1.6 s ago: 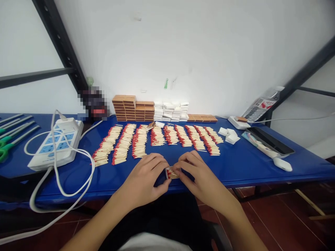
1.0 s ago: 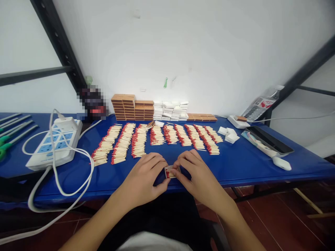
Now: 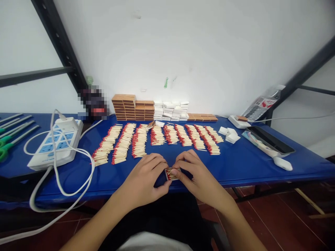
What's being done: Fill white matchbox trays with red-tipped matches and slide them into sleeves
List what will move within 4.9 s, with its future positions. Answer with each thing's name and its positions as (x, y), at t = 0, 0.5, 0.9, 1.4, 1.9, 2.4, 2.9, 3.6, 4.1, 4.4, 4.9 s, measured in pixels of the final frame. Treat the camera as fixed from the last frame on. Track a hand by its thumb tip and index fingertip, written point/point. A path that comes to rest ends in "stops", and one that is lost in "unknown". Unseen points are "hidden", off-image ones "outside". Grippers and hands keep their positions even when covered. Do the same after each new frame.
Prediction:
red-tipped match: hidden hidden (201, 152) (201, 154) (175, 165) hidden hidden hidden hidden hidden hidden
right hand: (173, 169)/(172, 175) (206, 149)/(204, 149) (205, 149)/(204, 152) (202, 151)/(202, 153) (183, 162)/(183, 165) (196, 150)/(195, 149) (203, 148)/(201, 148) (204, 150)/(203, 152) (202, 149)/(201, 151) stops

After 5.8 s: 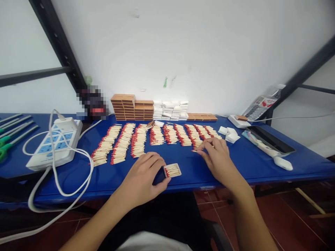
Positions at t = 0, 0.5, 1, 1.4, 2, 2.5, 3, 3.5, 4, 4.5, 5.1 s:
red-tipped match: (198, 152) (171, 167) hidden hidden hidden hidden hidden hidden hidden hidden hidden
red-tipped match: hidden hidden (198, 150) (199, 152) (168, 167) hidden hidden hidden hidden hidden hidden
red-tipped match: hidden hidden hidden hidden hidden (198, 151) (193, 155) (170, 166) hidden hidden hidden
right hand: (198, 150)/(197, 151) (177, 166)/(175, 167) (200, 149)/(199, 149) (200, 150)/(200, 151) (174, 164)/(172, 166) (203, 149)/(201, 150) (197, 154)/(196, 156) (173, 165)/(172, 167) (200, 147)/(198, 148) stops

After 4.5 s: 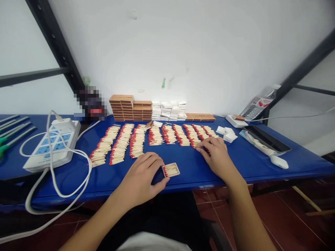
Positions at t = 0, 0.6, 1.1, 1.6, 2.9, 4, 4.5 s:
red-tipped match: hidden hidden (199, 150) (172, 167) hidden hidden hidden
right hand: (198, 147)/(197, 148) (197, 147)/(195, 147) (198, 148)/(199, 151) (179, 162)/(178, 164) (193, 151)/(194, 155) (187, 145)/(187, 147) (183, 150)/(184, 153)

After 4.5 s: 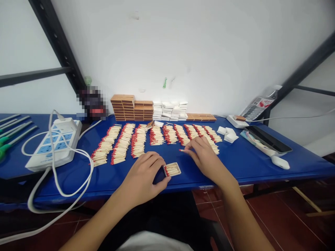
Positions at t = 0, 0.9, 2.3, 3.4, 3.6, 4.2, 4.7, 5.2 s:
white matchbox tray: (173, 169) (167, 168) (153, 166) stops
left hand: (167, 175)/(167, 168) (162, 174)/(163, 168) (148, 171)/(148, 166) stops
right hand: (185, 150)/(185, 153) (170, 152)/(169, 155) (159, 146)/(161, 149) (162, 155)/(162, 158) (164, 145)/(163, 147) (159, 146)/(161, 148) (159, 146)/(159, 147) (158, 148)/(161, 150)

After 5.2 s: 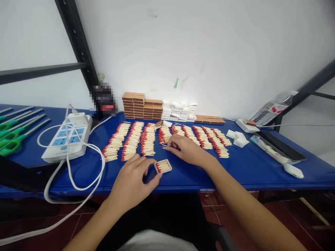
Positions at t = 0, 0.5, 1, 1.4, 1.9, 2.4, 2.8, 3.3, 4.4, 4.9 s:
brown matchbox sleeve: (159, 124) (159, 124) (159, 124) (159, 124) (159, 124) (159, 124) (159, 124) (159, 124) (179, 149) (185, 162)
red-tipped match: (166, 148) (166, 149) (163, 162) (162, 163) hidden hidden hidden hidden hidden hidden
right hand: (168, 148)/(170, 149) (168, 148)/(170, 150) (167, 162)/(167, 165) (167, 161)/(166, 164) (167, 159)/(167, 162) (163, 161)/(164, 162) (161, 164)/(162, 162) (173, 143)/(175, 146) (183, 151)/(179, 142) (183, 169)/(187, 163)

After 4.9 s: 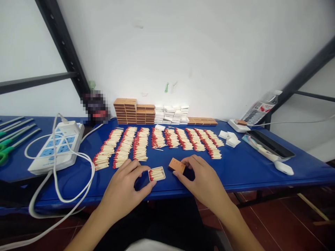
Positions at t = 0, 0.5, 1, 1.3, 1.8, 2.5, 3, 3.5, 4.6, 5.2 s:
white matchbox tray: (157, 174) (157, 174) (152, 181) (158, 181) (168, 182) hidden hidden hidden hidden hidden
brown matchbox sleeve: (177, 166) (173, 173) (163, 180) (154, 192) (163, 183) (160, 178) (206, 108) (194, 117) (193, 116) hidden
left hand: (152, 179)/(152, 169) (153, 181)/(152, 171) (154, 190)/(154, 174) (155, 216)/(151, 183) (154, 188)/(152, 183) (149, 187)/(154, 176) (151, 183)/(155, 173) (149, 179)/(155, 173) (149, 179)/(154, 174) (149, 179)/(154, 176)
right hand: (176, 173)/(180, 167) (173, 180)/(173, 169) (164, 190)/(165, 173) (151, 209)/(148, 179) (165, 188)/(160, 181) (160, 192)/(157, 171) (204, 113)/(209, 108) (193, 118)/(196, 115) (195, 115)/(195, 117) (160, 129)/(161, 125)

